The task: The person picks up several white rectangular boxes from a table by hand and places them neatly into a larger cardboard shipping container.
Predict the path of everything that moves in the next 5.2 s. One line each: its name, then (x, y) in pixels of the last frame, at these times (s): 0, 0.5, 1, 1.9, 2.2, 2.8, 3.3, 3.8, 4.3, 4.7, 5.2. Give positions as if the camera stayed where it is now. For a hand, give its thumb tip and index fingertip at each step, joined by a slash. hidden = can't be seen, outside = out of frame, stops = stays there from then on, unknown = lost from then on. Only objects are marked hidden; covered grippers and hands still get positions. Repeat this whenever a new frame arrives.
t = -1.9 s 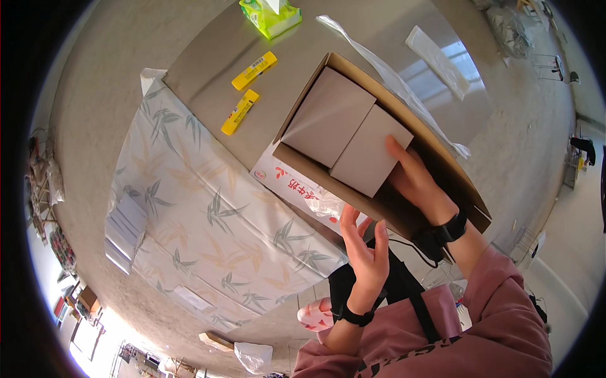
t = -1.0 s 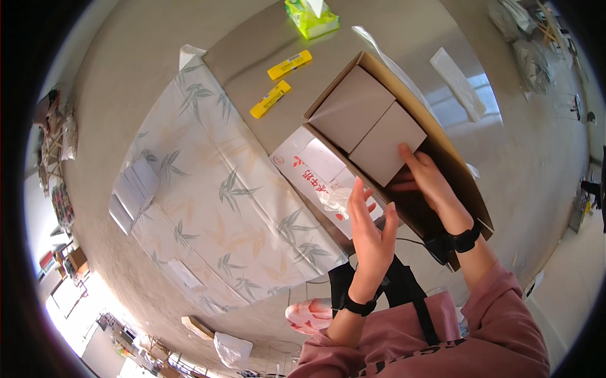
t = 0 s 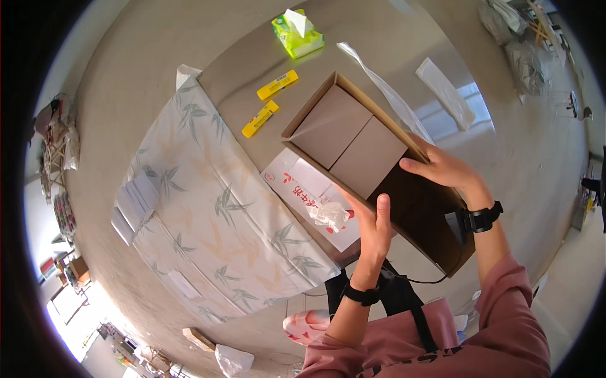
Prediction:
tall stack of white boxes: (138, 196) (138, 196) (138, 196) (147, 192) (159, 199) (186, 244) (184, 242) (183, 246) (185, 252) (183, 288) hidden
left hand: (379, 195)/(344, 178) (339, 220)/(315, 192) (172, 257)/(169, 251) (150, 216)/(159, 203) (162, 223)/(173, 210) (194, 267)/(201, 246) (188, 260)/(206, 240) (187, 261)/(204, 239) (202, 273)/(215, 250) (210, 346)/(206, 288) unknown
right hand: (402, 162)/(396, 132) (437, 188)/(442, 163) (234, 304)/(227, 281) (145, 179)/(154, 176) (161, 183)/(170, 177) (199, 220)/(209, 212) (184, 219)/(202, 214) (183, 230)/(204, 214) (180, 248)/(209, 225) unknown

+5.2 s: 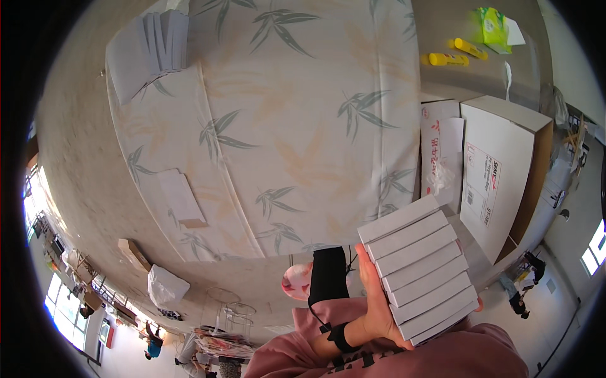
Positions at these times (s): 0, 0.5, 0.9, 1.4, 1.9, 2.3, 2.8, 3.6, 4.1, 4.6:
tall stack of white boxes: hidden hidden hidden (478, 274) (472, 267) (479, 267) (540, 253) (505, 227) (485, 204) (478, 191)

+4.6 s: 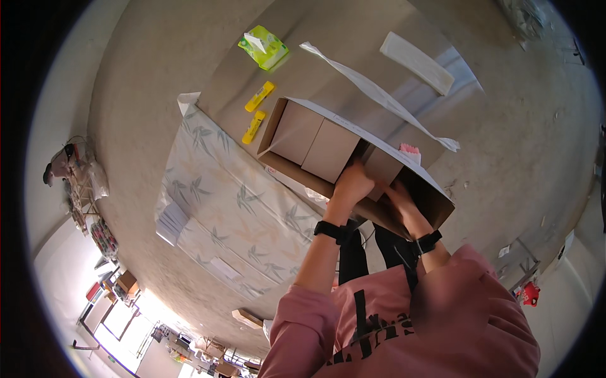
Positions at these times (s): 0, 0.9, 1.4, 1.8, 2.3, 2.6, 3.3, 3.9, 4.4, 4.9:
tall stack of white boxes: (381, 171) (371, 163) (368, 160) (363, 158) (351, 170) stops
pair of white boxes: (167, 232) (167, 232) (167, 232) (167, 232) (167, 232) (167, 232) (168, 234) (226, 249) (319, 235) (376, 188)
single white box: hidden hidden hidden hidden hidden hidden hidden (246, 263) (321, 264) (270, 238)
left hand: (371, 177)/(361, 159) (351, 202)/(340, 205) (349, 198)/(337, 202) (346, 195)/(338, 203) (251, 236)/(246, 234) (206, 257)/(206, 256) (181, 242)/(183, 233) (245, 267)/(251, 253) (317, 275)/(317, 251) (265, 241)/(265, 236)
right hand: (383, 177)/(379, 173) (372, 168)/(373, 154) (370, 167)/(371, 149) (378, 152)/(373, 146) (336, 236)/(333, 222) (239, 263)/(236, 253) (180, 238)/(181, 220) (250, 266)/(248, 246) (344, 257)/(347, 231) (403, 188)/(394, 185)

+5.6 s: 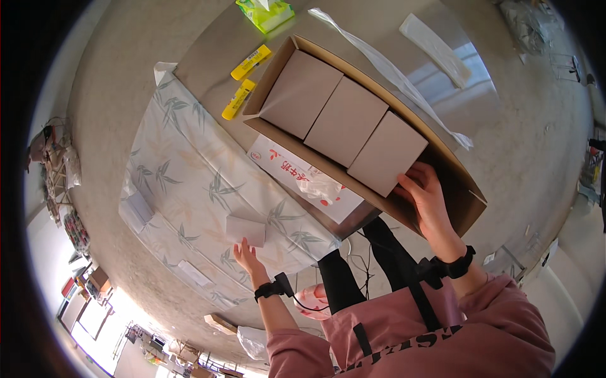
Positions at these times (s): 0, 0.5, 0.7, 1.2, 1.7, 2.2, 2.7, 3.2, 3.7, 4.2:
pair of white boxes: (388, 153) (391, 153) (400, 150) (394, 156) (394, 156) (392, 155) (397, 158) (397, 155) (402, 138) (376, 153)
left hand: (243, 238)/(236, 242) (347, 211)/(337, 189) (373, 181)/(377, 161) (363, 170)/(360, 152) (362, 170)/(358, 155) (363, 166)/(362, 146) (373, 168)/(370, 149) (376, 170)/(371, 147) (386, 159)/(382, 136) (345, 204)/(341, 188)
right hand: (404, 173)/(405, 165) (398, 173)/(396, 156) (396, 177)/(398, 172) (387, 187)/(392, 182) (388, 191)/(393, 181) (399, 180)/(399, 176) (378, 160)/(381, 138) (381, 154)/(379, 138) (389, 175)/(382, 160) (455, 149)/(453, 151)

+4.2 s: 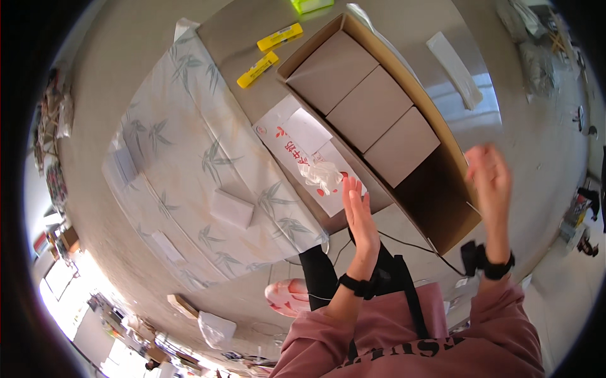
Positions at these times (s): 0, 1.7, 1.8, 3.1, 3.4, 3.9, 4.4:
single white box: (232, 209) (232, 209) (232, 209) (173, 184) (150, 167) (165, 171) (215, 235)
short stack of white boxes: (123, 165) (123, 165) (123, 165) (129, 167) (154, 170) (153, 177) (197, 217)
left hand: (349, 193)/(345, 178) (222, 243)/(213, 237) (215, 242)/(206, 238) (130, 173)/(140, 173) (160, 177)/(166, 172) (160, 178)/(170, 170) (221, 249)/(196, 219)
right hand: (470, 156)/(466, 158) (421, 154)/(424, 132) (402, 168)/(404, 143) (170, 181)/(177, 167) (145, 164)/(156, 149) (158, 172)/(171, 159) (217, 245)/(213, 199)

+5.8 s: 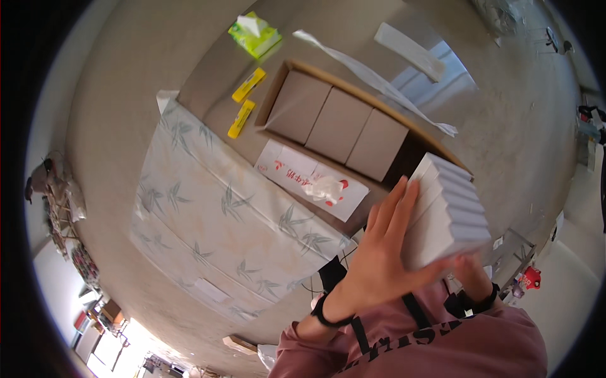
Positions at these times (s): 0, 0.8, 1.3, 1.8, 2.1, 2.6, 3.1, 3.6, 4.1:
single white box: (454, 242) (418, 180) (378, 198) (386, 172) (382, 165) (377, 156) (400, 161) stops
short stack of white boxes: (443, 200) (427, 142) hidden hidden hidden hidden hidden hidden hidden
left hand: (433, 261)/(405, 183) (417, 185)/(397, 161) (398, 184)/(400, 169) (395, 183)/(403, 174) (370, 193)/(373, 176) (358, 222)/(354, 198) (353, 238)/(342, 214) (373, 178)/(370, 163) (349, 163)/(336, 131)
right hand: (440, 269)/(439, 213) (419, 179)/(410, 173) (385, 195)/(386, 181) (395, 160)/(399, 151) (378, 170)/(379, 158) (367, 166)/(373, 148) (418, 237)/(416, 221) (427, 317)/(428, 315) (427, 324)/(426, 321)

